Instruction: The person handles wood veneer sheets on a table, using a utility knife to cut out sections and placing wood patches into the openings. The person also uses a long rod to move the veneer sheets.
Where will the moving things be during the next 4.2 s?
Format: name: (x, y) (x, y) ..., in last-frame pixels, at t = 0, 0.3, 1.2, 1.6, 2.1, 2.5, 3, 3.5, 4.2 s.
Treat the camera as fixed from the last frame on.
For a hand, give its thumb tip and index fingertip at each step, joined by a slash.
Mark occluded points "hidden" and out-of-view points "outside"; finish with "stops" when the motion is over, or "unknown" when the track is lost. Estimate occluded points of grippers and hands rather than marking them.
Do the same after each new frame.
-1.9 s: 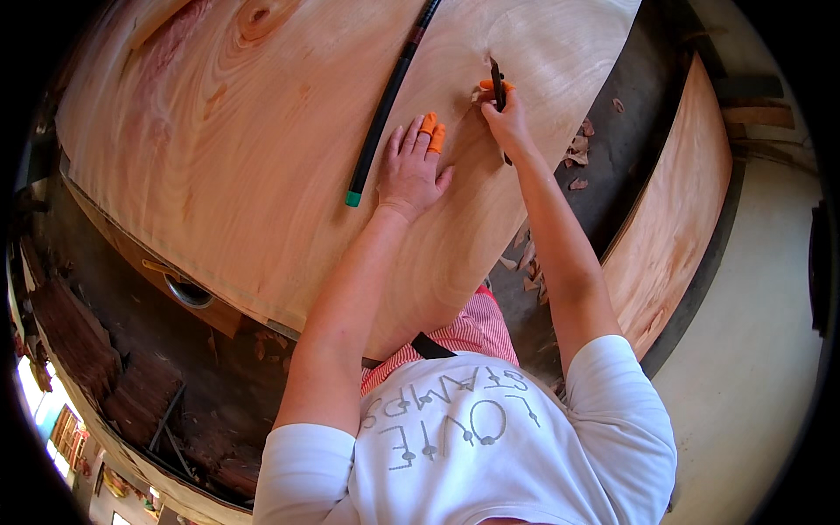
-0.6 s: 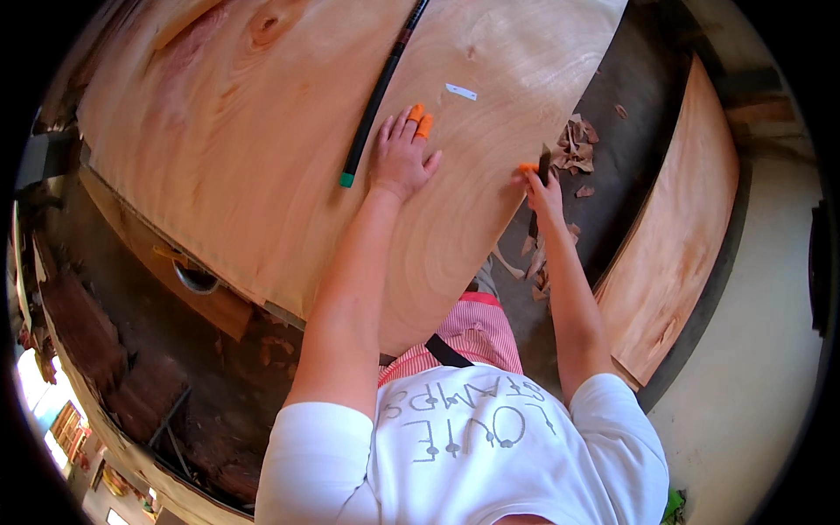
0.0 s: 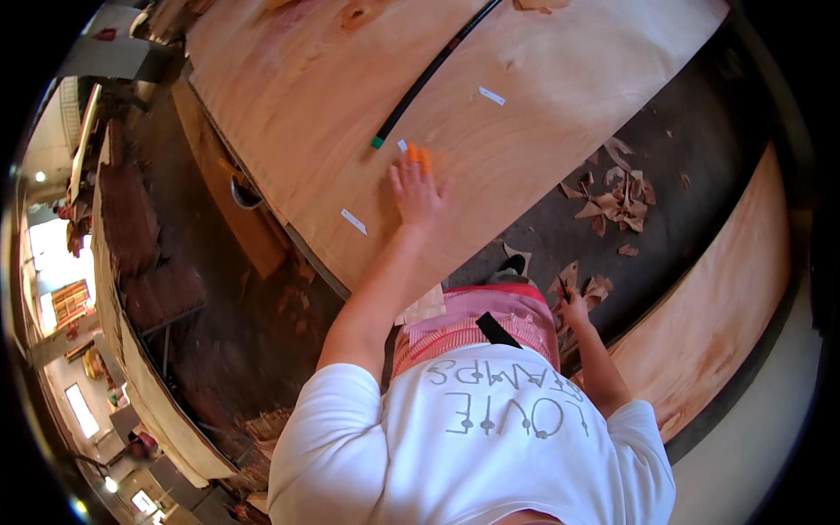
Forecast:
black utility knife: (566, 291) (612, 293) (680, 173) (697, 127) (689, 41) (666, 9) (691, 42) (686, 27) (669, 36)
long black rod with green tip: (444, 52) (444, 52) (444, 52) (444, 52) (444, 52) (444, 52) (444, 52) (444, 52) (593, 11)
left hand: (451, 182)/(425, 153) (434, 172)/(407, 145) (419, 172)/(397, 156) (593, 60)/(585, 68) (620, 41)/(612, 43) (628, 42)/(607, 23) (672, 83)/(650, 64) (641, 63)/(631, 63) (560, 58)/(541, 45)
right hand: (562, 294)/(565, 289) (612, 299)/(610, 299) (664, 208)/(663, 208) (692, 133)/(689, 132) (693, 46)/(686, 37) (663, 5)/outside (694, 44)/(686, 28) (684, 27)/(677, 18) (675, 39)/(663, 26)

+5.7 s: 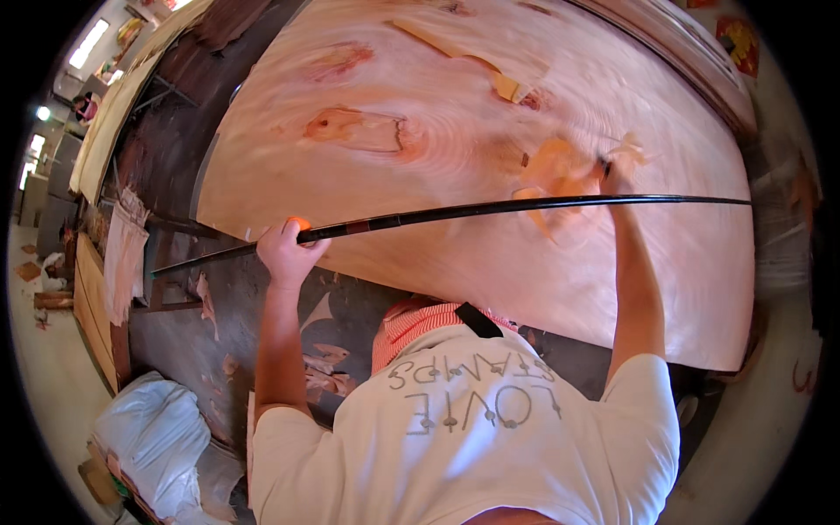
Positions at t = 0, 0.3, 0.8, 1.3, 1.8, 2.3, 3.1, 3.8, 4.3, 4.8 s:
black utility knife: (605, 171) (601, 269) (600, 328) (527, 301) (504, 262) (513, 284) (520, 131) (499, 19) (418, 171) (362, 236)
long black rod with green tip: (472, 209) (472, 219) (470, 231) (475, 185) (447, 184) (419, 127) (447, 78) stops
large knotted veneer sheet: (492, 138) (492, 138) (492, 138) (492, 138) (493, 145) (473, 144) (461, 122) stops
ragged veneer scrap full of cutouts: (571, 177) (578, 223) (577, 263) (560, 265) stops
rectangular veneer piece with oval cutout: (466, 55) (466, 55) (466, 55) (466, 55) (466, 55) (466, 55) (466, 55) outside (374, 109) (326, 189)
left hand: (324, 230)/(305, 231) (351, 238)/(334, 238) (380, 239)/(365, 229) (377, 203)/(360, 196) (382, 210)/(365, 204) (369, 152)/(359, 144) (382, 121)/(373, 103) (379, 126)/(372, 108) (324, 149)/(322, 146) (295, 182)/(288, 160)
right hand: (607, 164)/(612, 161) (598, 272)/(613, 258) (600, 325)/(608, 314) (529, 302)/(526, 288) (513, 269)/(515, 263) (517, 296)/(521, 296) (514, 111)/(509, 112) (493, 1)/(488, 5) (415, 155)/(407, 162) (351, 241)/(359, 244)

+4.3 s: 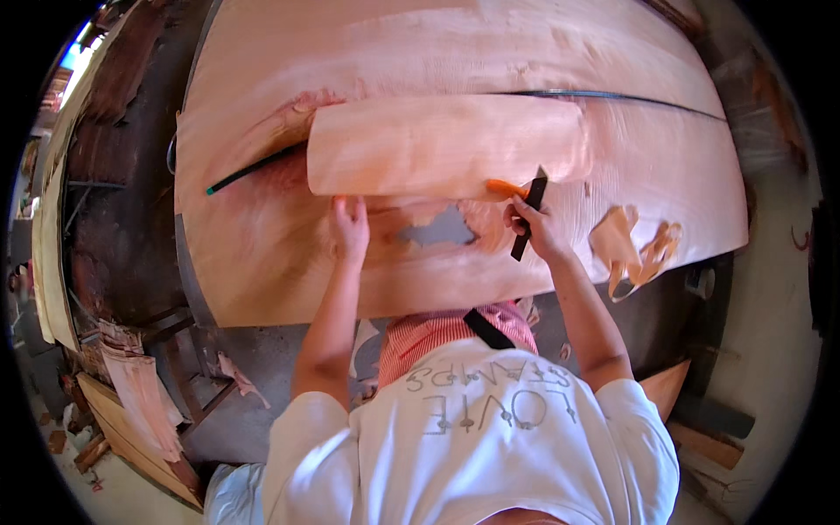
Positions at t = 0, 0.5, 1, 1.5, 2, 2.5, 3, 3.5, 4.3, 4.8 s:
black utility knife: (529, 214) (460, 287) (526, 200) (575, 161) (566, 195) (536, 252) (546, 201) (534, 217) (523, 235) (472, 248)
rectangular veneer piece with oval cutout: (446, 144) (407, 257) (420, 255) (397, 188) (379, 153) (402, 200) (395, 184) (403, 199) (393, 194) (393, 194)
left hand: (359, 199)/(350, 196) (341, 254)/(318, 232) (367, 272)/(354, 256) (282, 197)/(269, 202) (314, 221)/(321, 216) (354, 258)/(356, 251) (345, 243)/(347, 227) (375, 266)/(368, 246) (333, 249)/(314, 233) (331, 251)/(311, 235)
right hand: (518, 196)/(508, 204) (455, 299)/(456, 294) (520, 202)/(526, 198) (557, 150)/(558, 153) (573, 160)/(553, 167) (518, 236)/(521, 236) (524, 184)/(527, 191) (525, 217)/(529, 217) (514, 210)/(506, 210) (457, 244)/(451, 235)

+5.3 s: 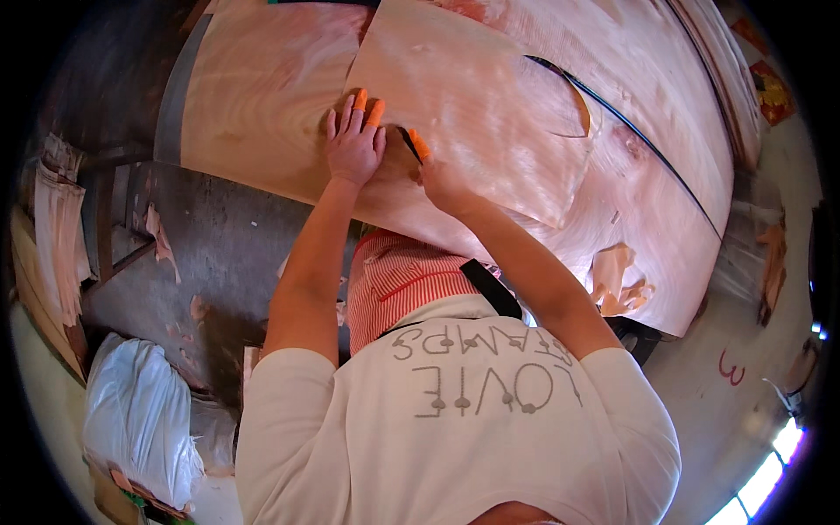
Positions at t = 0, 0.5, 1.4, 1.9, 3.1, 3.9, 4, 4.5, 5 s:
black utility knife: (412, 147) (434, 175) (549, 220) (508, 168) (522, 135) (534, 225) (533, 235) (534, 237) (577, 214)
left hand: (381, 129)/(378, 105) (399, 139)/(377, 103) (393, 145)/(376, 105) (397, 142)/(377, 106) (401, 140)/(388, 107) (471, 160)/(481, 131) stops
right hand: (422, 172)/(415, 166) (459, 196)/(433, 172) (575, 225)/(553, 219) (539, 174)/(528, 172) (541, 150)/(515, 132) (535, 240)/(533, 243) (534, 248)/(531, 250) (531, 254)/(531, 249) (567, 214)/(572, 209)

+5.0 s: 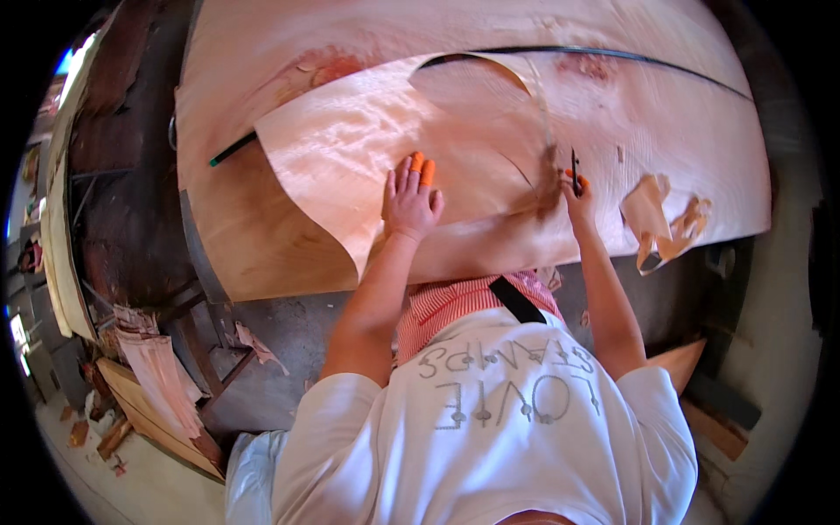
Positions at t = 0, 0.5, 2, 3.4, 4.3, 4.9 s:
black utility knife: (575, 175) (573, 149) (511, 189) (531, 158) (545, 142) (533, 146)
rectangular veneer piece with oval cutout: (400, 142) (400, 141) (293, 63) (346, 102) stops
leaf-shaped veneer patch: (466, 184) (458, 185) (433, 184) (455, 188) stops
left hand: (438, 193)/(429, 163) (437, 195)/(431, 172) (314, 91)/(306, 80) (400, 211)/(383, 189) (369, 206)/(362, 194) (282, 307)/(261, 309)
right hand: (565, 181)/(568, 172) (560, 142)/(561, 142) (505, 174)/(494, 175) (518, 178)/(531, 152) (530, 159)/(534, 157) (520, 163)/(525, 160)

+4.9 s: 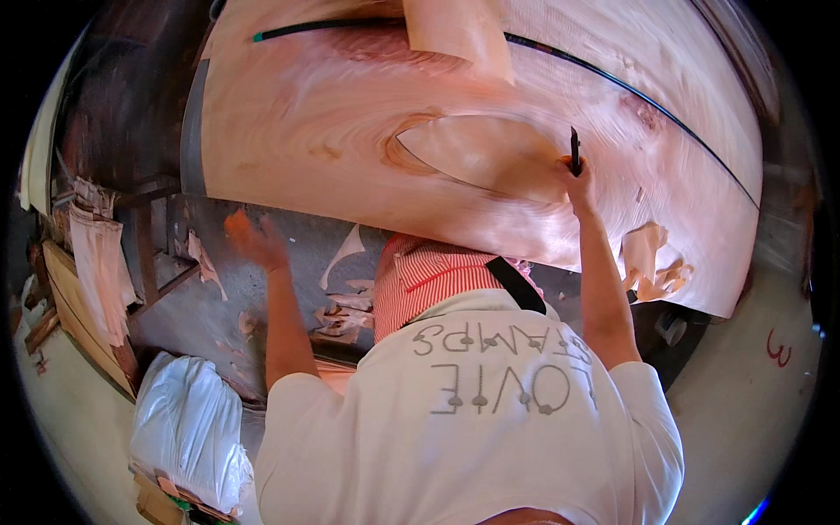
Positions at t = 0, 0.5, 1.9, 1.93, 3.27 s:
black utility knife: (575, 154) (574, 153) (590, 200) (588, 203) hidden
left hand: (264, 216)/(240, 211) (417, 177)/(407, 146) (411, 174)/(404, 149) (410, 174)/(404, 148) (402, 168)/(390, 140)
right hand: (558, 163)/(562, 162) (558, 161)/(561, 159) (582, 205)/(581, 200) (584, 209)/(583, 204) unknown

